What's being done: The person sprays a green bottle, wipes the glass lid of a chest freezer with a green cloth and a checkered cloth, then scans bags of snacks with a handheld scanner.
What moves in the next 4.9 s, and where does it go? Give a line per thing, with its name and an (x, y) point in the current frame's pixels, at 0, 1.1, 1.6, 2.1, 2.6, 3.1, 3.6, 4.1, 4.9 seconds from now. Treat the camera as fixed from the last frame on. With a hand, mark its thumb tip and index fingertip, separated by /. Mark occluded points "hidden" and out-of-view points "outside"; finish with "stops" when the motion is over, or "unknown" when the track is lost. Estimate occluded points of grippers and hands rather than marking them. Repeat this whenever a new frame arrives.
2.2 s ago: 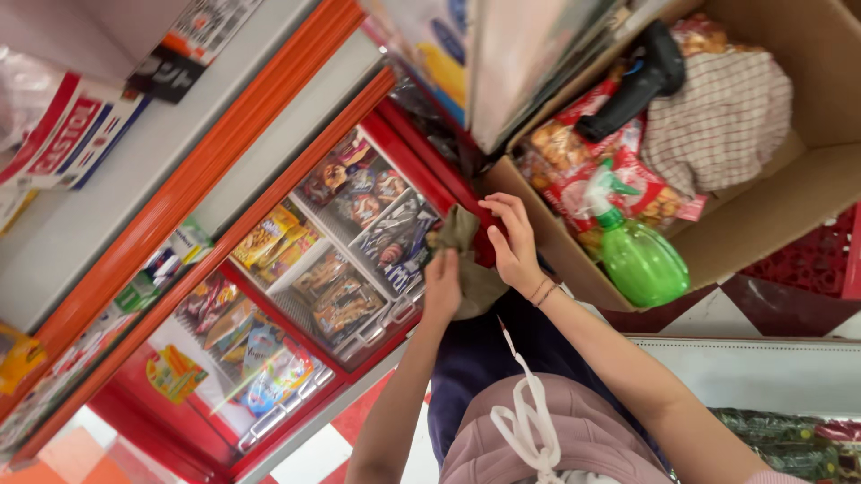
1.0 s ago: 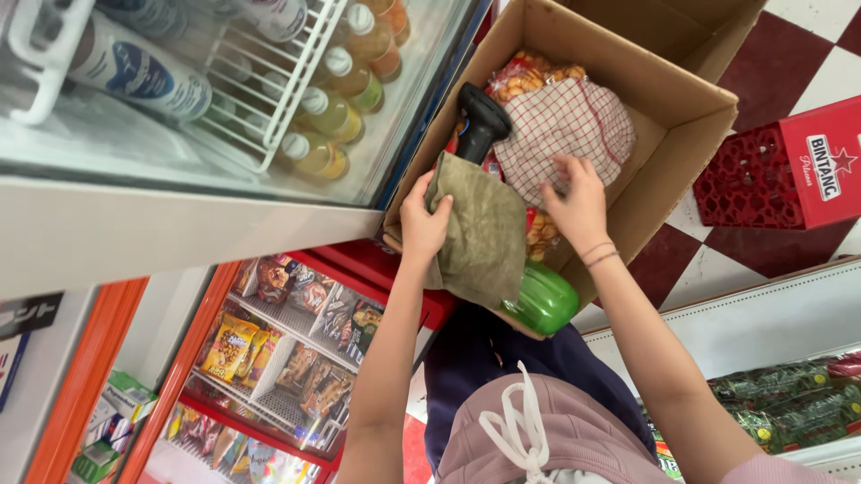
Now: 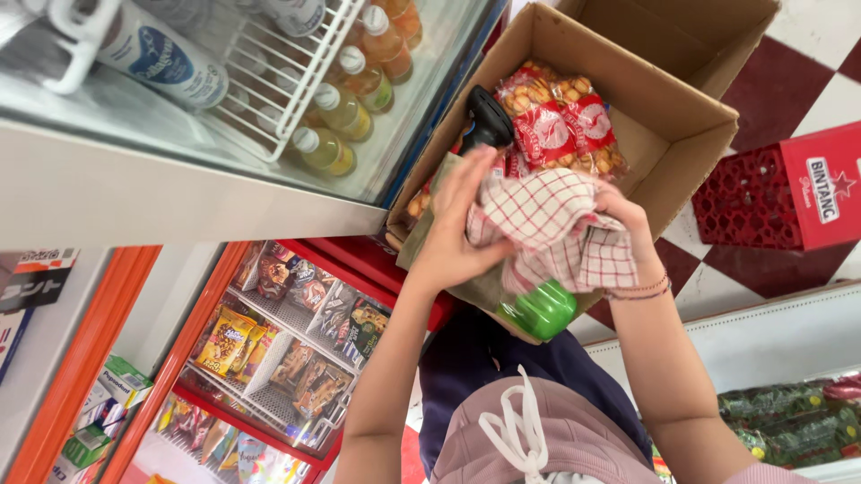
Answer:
checkered cloth: (549, 226) (313, 352) (311, 327) (307, 297) (279, 267) (299, 323) (241, 303) (285, 341) (336, 360)
left hand: (512, 244)/(491, 158) (235, 382)/(236, 355) (313, 343)/(278, 328) (302, 306)/(268, 293) (270, 275)/(235, 263) (298, 330)/(263, 318) (231, 307)/(205, 302) (288, 356)/(248, 348) (347, 382)/(311, 369)
right hand: (600, 200)/(571, 187) (307, 294)/(291, 292) (326, 331)/(300, 307) (305, 302)/(280, 277) (281, 267)/(252, 242) (306, 324)/(281, 301) (239, 302)/(214, 278) (293, 348)/(263, 325) (346, 366)/(317, 350)

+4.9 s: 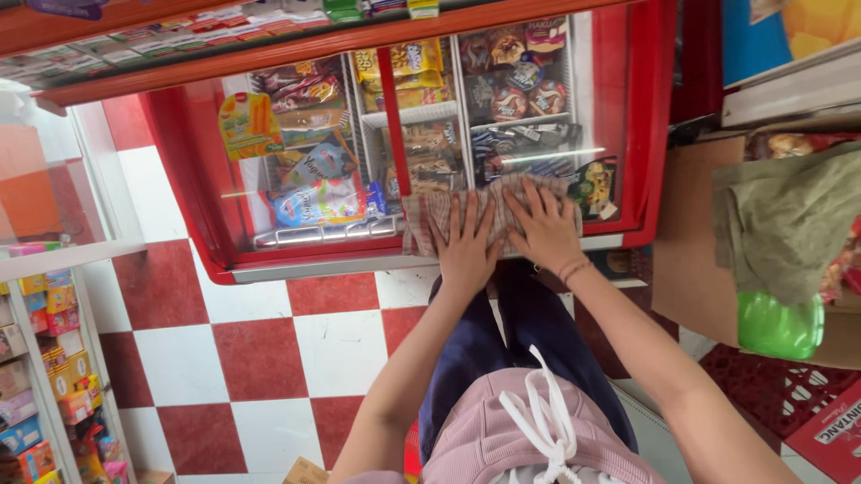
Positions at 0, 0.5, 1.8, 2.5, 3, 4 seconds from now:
checkered cloth: (490, 215) (583, 219) (605, 68) (603, 158) (594, 218) (414, 225)
left hand: (500, 242)/(491, 201) (596, 235)/(607, 197) (624, 65)/(632, 17) (623, 179)/(635, 133) (604, 251)/(621, 216) (417, 242)/(413, 205)
right hand: (511, 228)/(507, 191) (602, 244)/(627, 209) (631, 63)/(659, 11) (640, 175)/(665, 131) (624, 243)/(643, 203) (435, 235)/(430, 200)

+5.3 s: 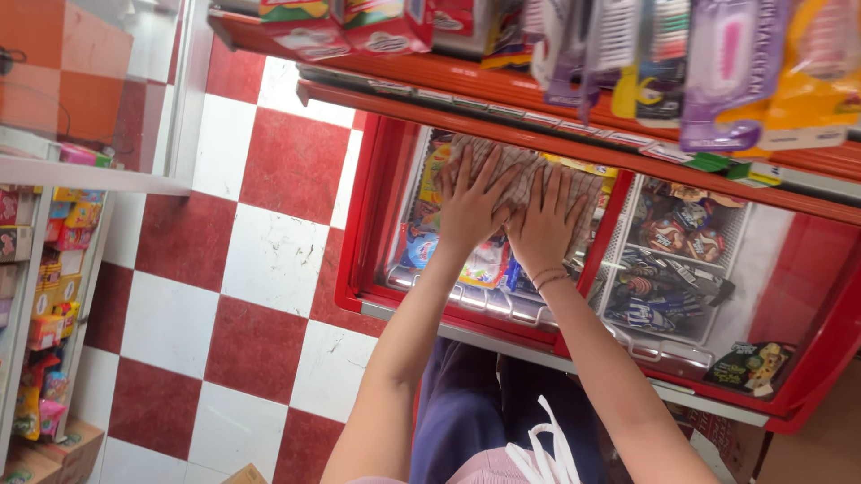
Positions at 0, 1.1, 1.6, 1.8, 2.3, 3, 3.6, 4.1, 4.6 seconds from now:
checkered cloth: (511, 195) (454, 211) (467, 292) (512, 323) (379, 296) (367, 198) (388, 164) (373, 292) (474, 311)
left hand: (508, 203)/(516, 166) (447, 229)/(442, 194) (467, 309)/(460, 290) (513, 343)/(513, 324) (382, 309)/(370, 282) (411, 186)/(403, 155) (424, 144)/(417, 109) (383, 300)/(364, 266) (487, 321)/(478, 295)
right hand: (521, 209)/(540, 171) (449, 235)/(463, 192) (486, 311)/(491, 297) (531, 355)/(536, 333) (418, 315)/(397, 290) (424, 216)/(424, 183) (435, 179)/(439, 151) (429, 316)/(406, 290) (513, 336)/(510, 319)

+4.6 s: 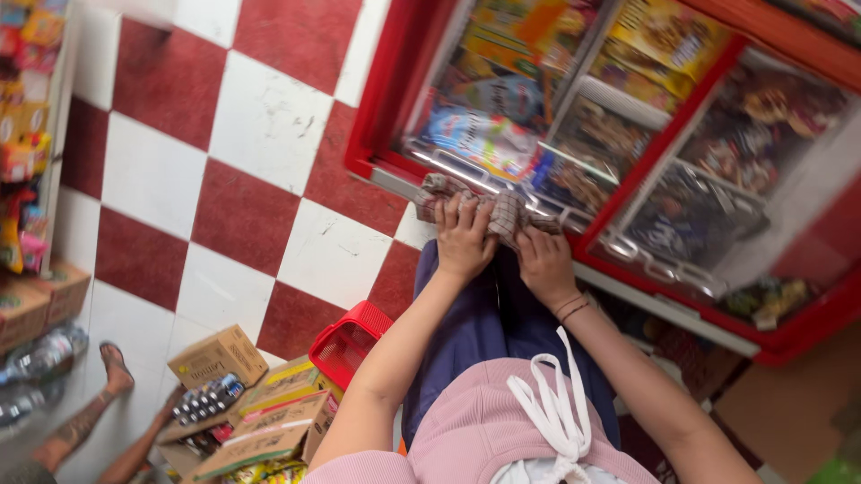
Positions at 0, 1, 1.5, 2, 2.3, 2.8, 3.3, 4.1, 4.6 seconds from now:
checkered cloth: (487, 211) (699, 322) outside outside outside outside stops
left hand: (495, 231)/(491, 200) (691, 341)/(726, 319) outside outside outside outside outside outside outside
right hand: (520, 250)/(520, 231) (723, 350)/(720, 331) outside outside outside outside outside outside outside

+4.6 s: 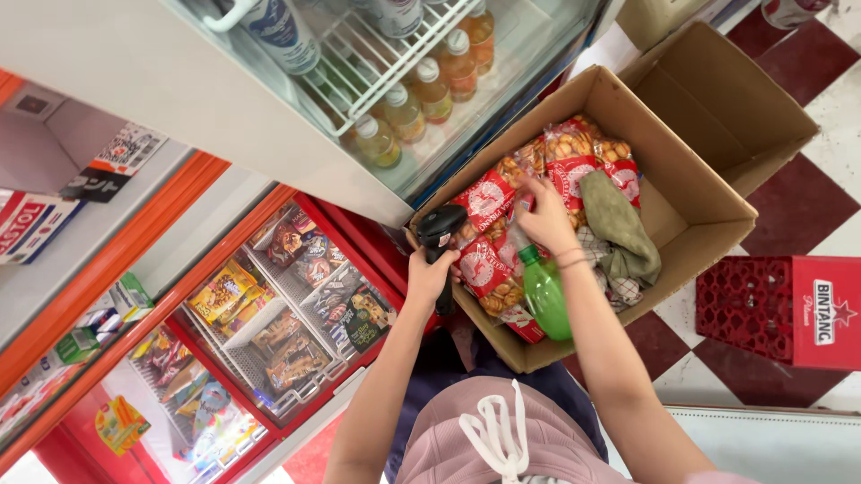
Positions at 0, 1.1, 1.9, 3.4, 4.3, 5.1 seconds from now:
black handheld scanner: (439, 239) (441, 255) (323, 343) (137, 405) outside outside
red snack bag: (490, 199) (462, 233) (378, 317) (98, 450) outside outside
left hand: (455, 252)/(452, 246) (462, 281)/(447, 243) (355, 372)/(338, 324) (150, 417)/(146, 371) outside outside
right hand: (519, 216)/(513, 183) (499, 238)/(505, 233) (452, 277)/(435, 239) (236, 433)/(214, 442) outside outside

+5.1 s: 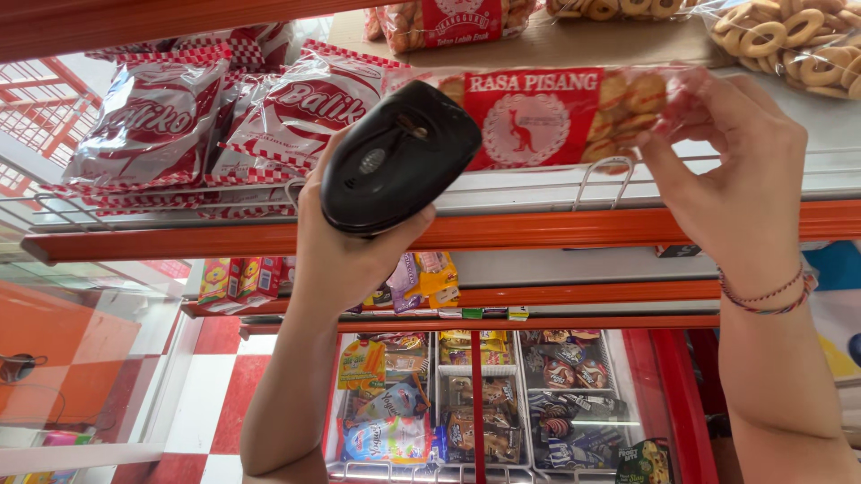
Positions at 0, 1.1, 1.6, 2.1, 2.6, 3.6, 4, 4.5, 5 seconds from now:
black handheld scanner: (398, 159) (430, 225) (603, 373) outside outside outside outside outside outside
red snack bag: (535, 118) (512, 141) (512, 141) hidden hidden hidden hidden hidden hidden
left hand: (427, 211)/(394, 134) (456, 253)/(438, 193) (612, 413)/(607, 400) outside outside outside outside outside outside
right hand: (643, 128)/(660, 62) (651, 141)/(638, 123) (698, 420)/(698, 407) outside outside outside outside outside outside

